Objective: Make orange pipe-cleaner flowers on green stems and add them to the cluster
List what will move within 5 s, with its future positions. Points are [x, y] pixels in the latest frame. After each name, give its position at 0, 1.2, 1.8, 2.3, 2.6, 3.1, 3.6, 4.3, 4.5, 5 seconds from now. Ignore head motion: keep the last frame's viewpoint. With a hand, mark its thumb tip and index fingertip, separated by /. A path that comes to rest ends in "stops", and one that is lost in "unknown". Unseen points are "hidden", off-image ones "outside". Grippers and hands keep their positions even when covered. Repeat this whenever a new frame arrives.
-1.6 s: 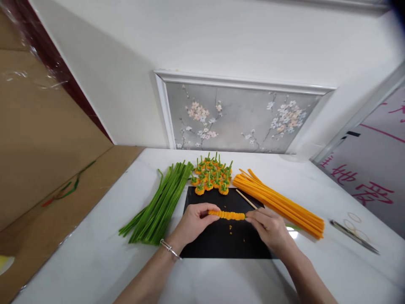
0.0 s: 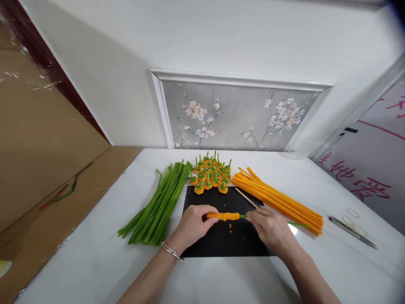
orange pipe-cleaner flower on green stem: [225, 216] [224, 220] [225, 216] [222, 215] [221, 217] [222, 223] [219, 218] [222, 200] stops
left hand: [216, 218]/[220, 216] [218, 220]/[224, 220] [220, 220]/[226, 212] [224, 215]/[226, 222] [222, 208]/[227, 224] [227, 214]/[226, 229] [216, 206]/[222, 215] [215, 211]/[215, 198] [218, 210]/[216, 201] [220, 208]/[219, 200]
right hand: [250, 215]/[246, 219] [243, 217]/[239, 220] [249, 213]/[244, 219] [243, 216]/[238, 219] [242, 216]/[238, 219] [232, 221]/[230, 226] [240, 212]/[235, 211] [243, 216]/[235, 213] [251, 214]/[244, 212] [242, 220]/[230, 217]

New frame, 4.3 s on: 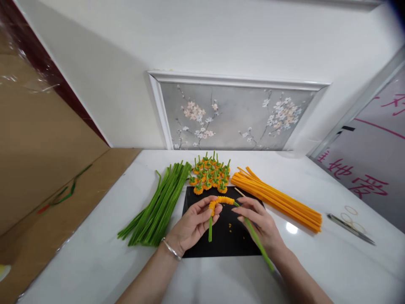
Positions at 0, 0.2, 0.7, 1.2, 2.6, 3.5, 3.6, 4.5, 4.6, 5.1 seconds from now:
orange pipe-cleaner flower on green stem: [221, 200] [219, 198] [220, 200] [222, 201] [217, 199] [222, 204] [222, 204] [222, 209] stops
left hand: [214, 211]/[214, 198] [217, 210]/[215, 201] [219, 208]/[219, 200] [225, 217]/[221, 198] [220, 207]/[215, 196] [218, 205]/[222, 197] [219, 207]/[221, 194] [220, 206]/[220, 202] stops
right hand: [242, 216]/[234, 213] [250, 213]/[243, 211] [242, 219]/[229, 217] [240, 215]/[233, 215] [235, 226]/[230, 231] [232, 225]/[228, 224] [233, 227]/[229, 225] [234, 223]/[232, 216] [236, 221]/[232, 218] [234, 221]/[231, 226]

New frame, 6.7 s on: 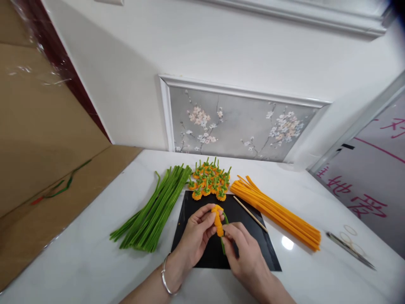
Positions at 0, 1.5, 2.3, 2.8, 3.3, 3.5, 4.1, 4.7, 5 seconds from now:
orange pipe-cleaner flower on green stem: [218, 218] [220, 218] [218, 217] [216, 215] [215, 215] [215, 215] [219, 218] [228, 230] [225, 228]
left hand: [216, 213]/[215, 206] [219, 216]/[218, 207] [215, 215]/[214, 207] [211, 213]/[212, 208] [211, 212]/[214, 207] [213, 214]/[215, 205] [217, 214]/[220, 207] [224, 221]/[227, 216] [223, 226]/[228, 221]
right hand: [228, 237]/[219, 230] [232, 233]/[226, 218] [232, 232]/[221, 223] [235, 233]/[219, 224] [235, 233]/[219, 224] [235, 233]/[219, 222] [226, 237]/[217, 225] [232, 223]/[229, 225] [230, 226]/[226, 227]

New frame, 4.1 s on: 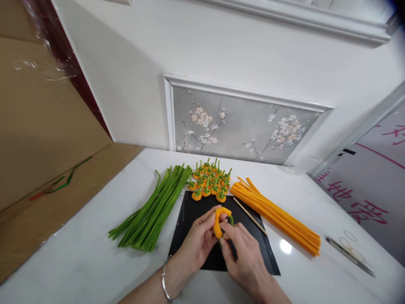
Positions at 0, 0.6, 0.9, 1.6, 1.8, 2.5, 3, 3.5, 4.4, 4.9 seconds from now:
orange pipe-cleaner flower on green stem: [218, 219] [227, 231] [224, 229] [225, 228] [224, 229] [225, 236] [224, 236] [219, 256] [219, 236] [218, 230]
left hand: [217, 215]/[220, 208] [224, 222]/[226, 217] [223, 227]/[227, 222] [224, 229]/[230, 232] [224, 230]/[229, 234] [225, 230]/[230, 235] [227, 223]/[227, 229] [230, 249]/[233, 256] [229, 235]/[228, 241] [227, 230]/[225, 241]
right hand: [225, 238]/[217, 226] [231, 225]/[229, 226] [230, 227]/[226, 229] [232, 225]/[230, 235] [233, 225]/[232, 237] [227, 226]/[230, 234] [233, 221]/[235, 229] [246, 216]/[248, 223] [236, 231]/[233, 236] [235, 232]/[229, 235]

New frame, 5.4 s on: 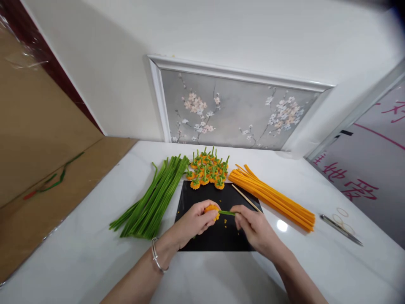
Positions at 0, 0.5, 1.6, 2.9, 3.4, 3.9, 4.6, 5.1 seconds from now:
orange pipe-cleaner flower on green stem: [213, 211] [209, 205] [216, 224] [221, 218] [225, 215] [228, 211] [224, 215] [226, 215]
left hand: [220, 210]/[217, 216] [215, 204]/[214, 207] [223, 223]/[226, 221] [224, 228]/[228, 208] [225, 226]/[227, 202] [225, 217]/[228, 199] [224, 212]/[222, 207] [227, 212]/[225, 208]
right hand: [239, 213]/[231, 213] [228, 220]/[224, 219] [227, 220]/[227, 231] [230, 220]/[229, 223] [232, 219]/[233, 220] [234, 216]/[234, 217] [228, 218]/[227, 224] [230, 214]/[226, 222]

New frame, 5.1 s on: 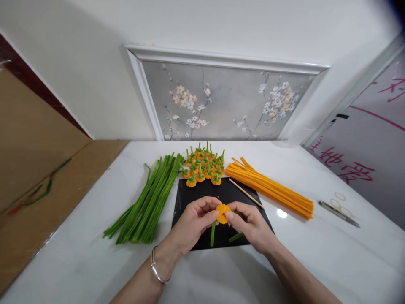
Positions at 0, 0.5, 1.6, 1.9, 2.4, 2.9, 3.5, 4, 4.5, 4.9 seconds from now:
orange pipe-cleaner flower on green stem: [222, 214] [223, 212] [218, 224] [220, 223] [231, 213] [229, 216] [226, 214] [223, 212] [217, 204] [219, 208]
left hand: [223, 211]/[221, 207] [220, 218]/[223, 208] [222, 235]/[227, 220] [227, 234]/[229, 220] [222, 221]/[222, 204] [224, 214]/[222, 210] [223, 214]/[225, 214] [222, 215]/[226, 211] [216, 200]/[219, 203] [218, 203]/[221, 204]
right hand: [227, 212]/[223, 220] [233, 213]/[230, 214] [238, 221]/[229, 224] [232, 224]/[231, 233] [237, 211]/[231, 220] [233, 215]/[227, 223] [227, 217]/[227, 224] [225, 217]/[227, 224] [225, 214]/[225, 197] [235, 211]/[232, 197]

